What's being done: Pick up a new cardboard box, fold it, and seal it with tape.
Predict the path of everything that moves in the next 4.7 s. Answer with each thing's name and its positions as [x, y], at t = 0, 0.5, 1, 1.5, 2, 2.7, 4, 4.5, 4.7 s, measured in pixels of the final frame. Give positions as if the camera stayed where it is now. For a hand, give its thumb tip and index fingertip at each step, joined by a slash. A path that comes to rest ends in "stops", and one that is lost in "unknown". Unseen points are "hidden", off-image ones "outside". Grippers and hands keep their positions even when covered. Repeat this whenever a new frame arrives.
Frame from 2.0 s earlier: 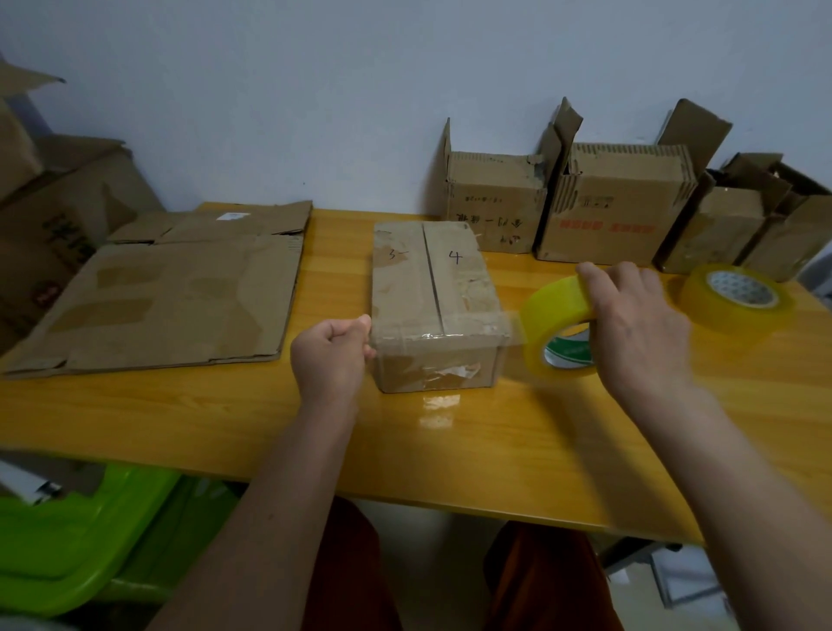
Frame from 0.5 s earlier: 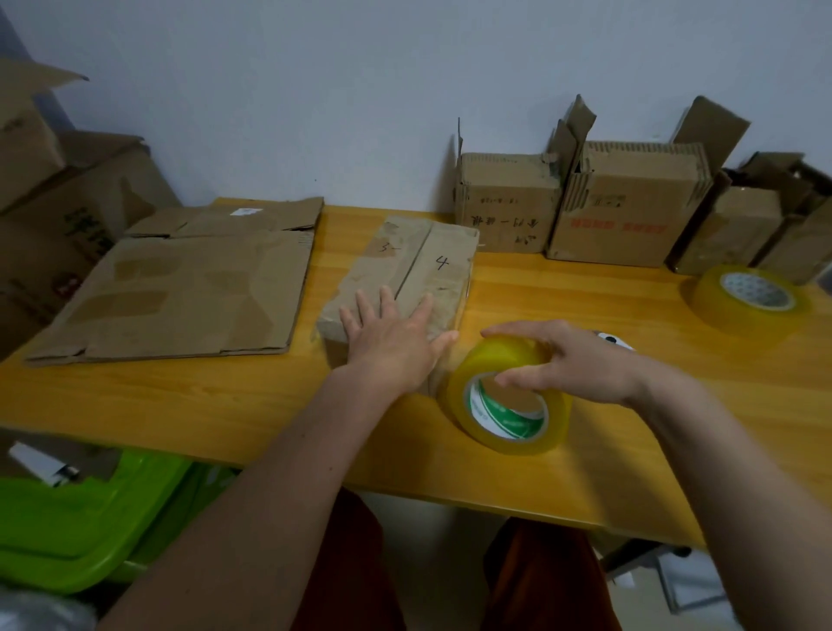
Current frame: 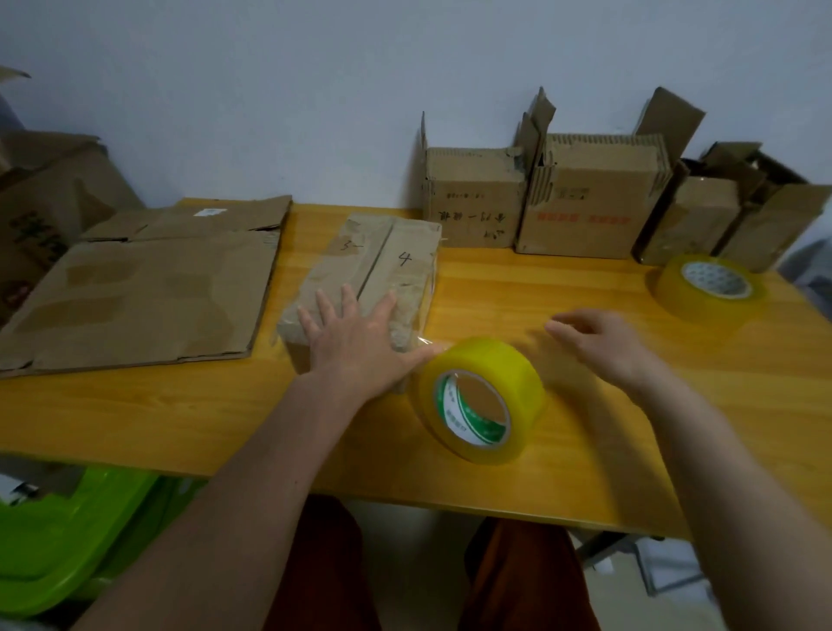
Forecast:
small cardboard box marked 3 and 4: [364, 294] [367, 310] [450, 291] [462, 291] stops
yellow tape roll with green core: [477, 399] [475, 427] [480, 426] [480, 431] [482, 432] [479, 431] [505, 433] [530, 414] [536, 407]
small white box cutter: [550, 329] [536, 323] [467, 321] [444, 298] [449, 321] [524, 378] hidden hidden hidden
left hand: [445, 345]/[393, 286] [419, 384]/[387, 315] [439, 368]/[448, 299] [438, 339]/[359, 276] [448, 369]/[448, 376] [448, 367]/[447, 369] [491, 366]/[477, 368] [506, 363]/[485, 339] [518, 370]/[524, 350]
right hand: [545, 321]/[550, 321] [529, 329]/[533, 325] [467, 325]/[474, 332] [445, 303]/[455, 308] [456, 328]/[444, 318] [529, 386]/[523, 379] [489, 352]/[491, 364] [539, 347]/[553, 361] [543, 349]/[558, 362]

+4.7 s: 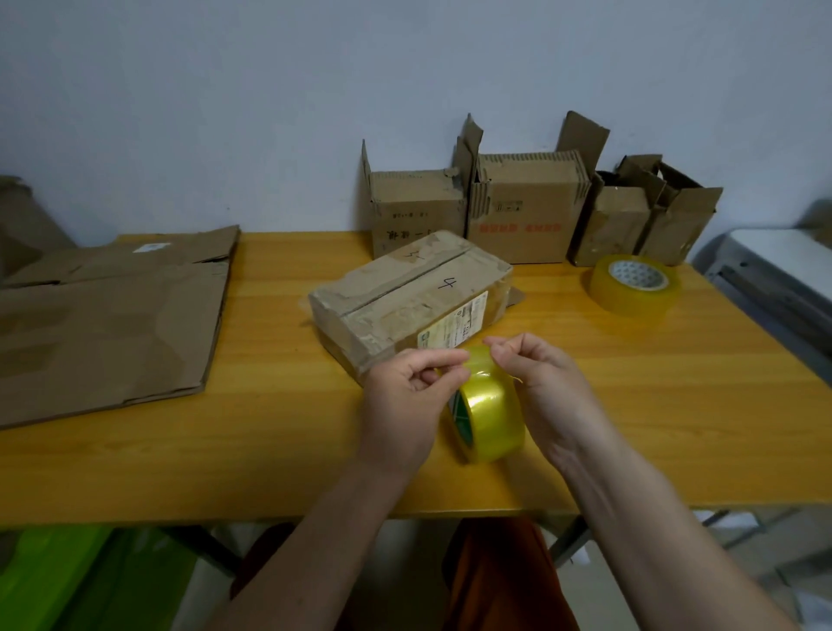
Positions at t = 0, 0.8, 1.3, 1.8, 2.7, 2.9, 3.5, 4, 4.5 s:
small cardboard box marked 3 and 4: [411, 301] [411, 301] [420, 312] [361, 333] [356, 329] [344, 330] [335, 330] [332, 330] [352, 324]
yellow tape roll with green core: [485, 406] [589, 363] [623, 389] stops
left hand: [466, 372]/[468, 353] [544, 315]/[548, 312] [366, 284]/[355, 281] [324, 315]/[338, 300] [361, 419]/[338, 337] [334, 457]/[323, 335] [293, 389]/[315, 342] [319, 393]/[318, 346] [338, 408]/[316, 340]
right hand: [486, 351]/[499, 361] [569, 394]/[595, 348] [478, 339]/[505, 297] [392, 283]/[387, 296] [389, 399]/[378, 321] [339, 401]/[342, 314] [330, 397]/[313, 331] [337, 370]/[342, 324] [388, 342]/[389, 314]

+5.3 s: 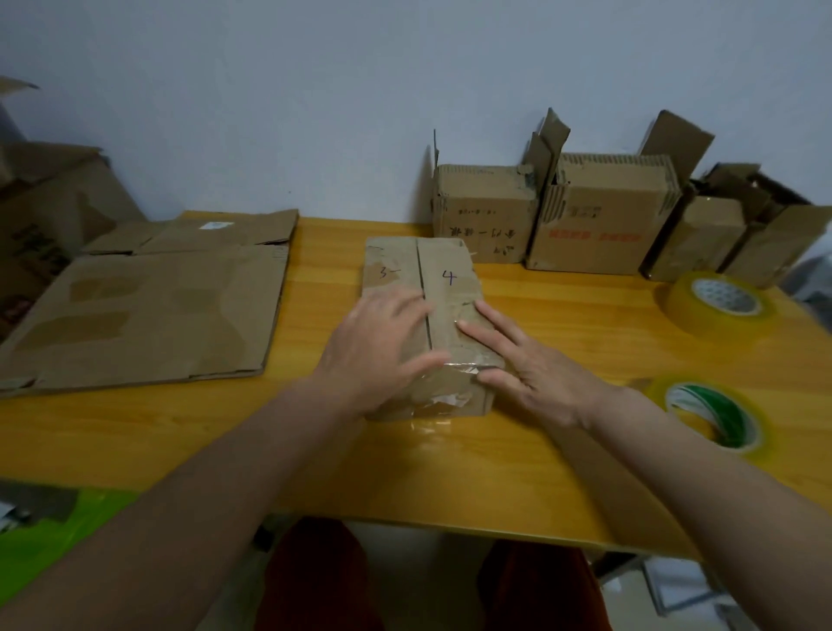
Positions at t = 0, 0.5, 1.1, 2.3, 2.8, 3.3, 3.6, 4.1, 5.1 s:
small cardboard box marked 3 and 4: [426, 323] [408, 321] [411, 308] [420, 345] [421, 272] [429, 331] [404, 331] [352, 272] [320, 207]
left hand: [456, 348]/[432, 299] [438, 370]/[444, 359] [440, 366]/[445, 366] [377, 321]/[295, 284] [318, 228]/[293, 229] [332, 303]/[277, 290] [311, 314]/[273, 273] [337, 313]/[307, 246] [275, 306]/[244, 272]
right hand: [476, 374]/[457, 320] [436, 332]/[413, 327] [379, 257]/[392, 240] [470, 284]/[494, 258] [521, 232]/[530, 230] [557, 287]/[569, 284] [484, 328]/[487, 287] [434, 300]/[411, 247] [381, 266]/[363, 218]

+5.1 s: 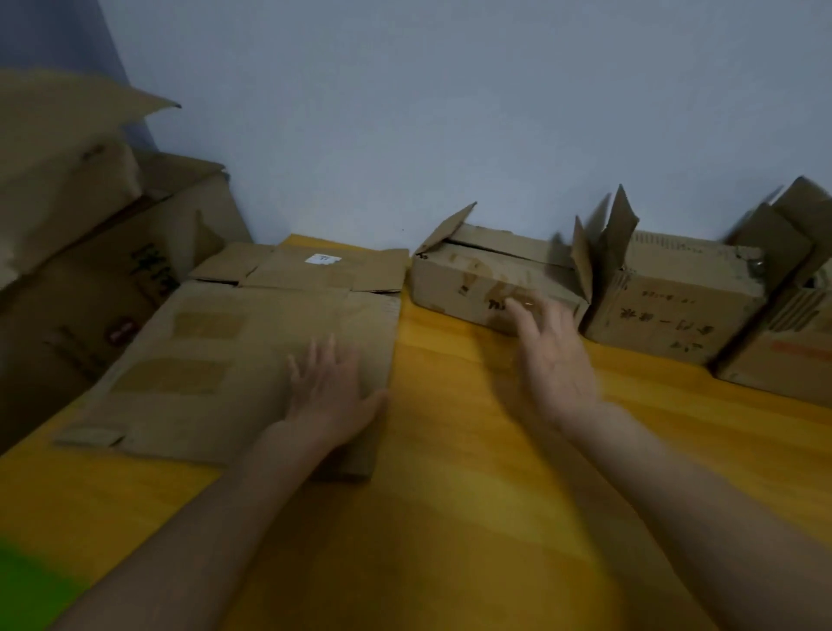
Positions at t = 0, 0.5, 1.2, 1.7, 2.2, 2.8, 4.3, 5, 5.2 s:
larger cardboard box with old tape patches: [254, 358] [227, 360] [401, 308] outside outside outside [720, 462] [704, 386] [704, 405]
left hand: [387, 384]/[356, 334] [288, 521]/[235, 427] [390, 442]/[392, 282] unknown
right hand: [524, 355]/[512, 294] [286, 447]/[282, 461] [498, 289]/[437, 301] unknown

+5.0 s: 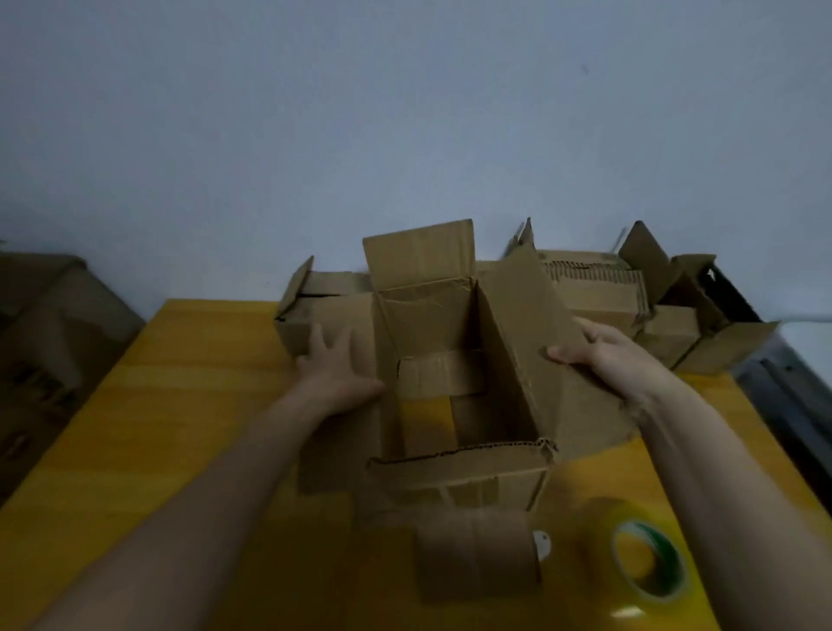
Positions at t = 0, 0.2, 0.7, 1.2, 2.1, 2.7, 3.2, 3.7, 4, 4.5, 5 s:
larger cardboard box with old tape patches: [449, 403] [443, 417] [416, 420] [412, 415] [418, 403] [420, 407] [433, 403] [419, 412] [370, 444] [416, 418] [429, 417]
left hand: [389, 385]/[343, 324] [380, 398]/[351, 337] [360, 414]/[317, 353] [370, 390]/[338, 335] [401, 338]/[391, 331] [382, 314]/[360, 269] [413, 380]/[400, 336] [412, 457]/[371, 376] [344, 529]/[402, 422] [494, 473]/[481, 384] [537, 465]/[517, 378]
right hand: [543, 349]/[531, 330] [541, 365]/[532, 343] [521, 399]/[544, 367] [467, 502]/[488, 431] [460, 464]/[472, 430] [438, 439]/[405, 339] [498, 306]/[505, 282] [450, 415]/[471, 347] [409, 419]/[405, 353] [523, 370]/[536, 360] [594, 580]/[628, 563]

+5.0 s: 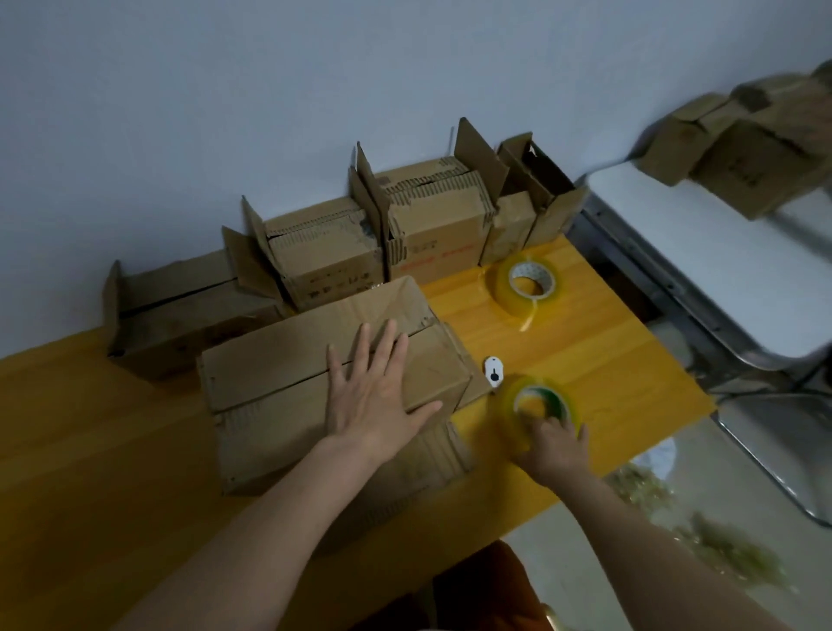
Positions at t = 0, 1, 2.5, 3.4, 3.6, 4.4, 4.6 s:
yellow tape roll with green core: [537, 412] [365, 327] [231, 368] [152, 393] [162, 393] [267, 354] [274, 349]
left hand: [444, 395]/[403, 325] [357, 366]/[361, 331] [182, 401]/[189, 404] [199, 420]/[167, 381] [292, 431]/[209, 374] [310, 470]/[216, 378] [328, 453]/[238, 362]
right hand: [510, 447]/[529, 421] [403, 291]/[401, 317] [350, 330]/[341, 289] [310, 345]/[286, 302] [308, 350]/[294, 300] [364, 328]/[357, 288] [360, 327]/[362, 300]

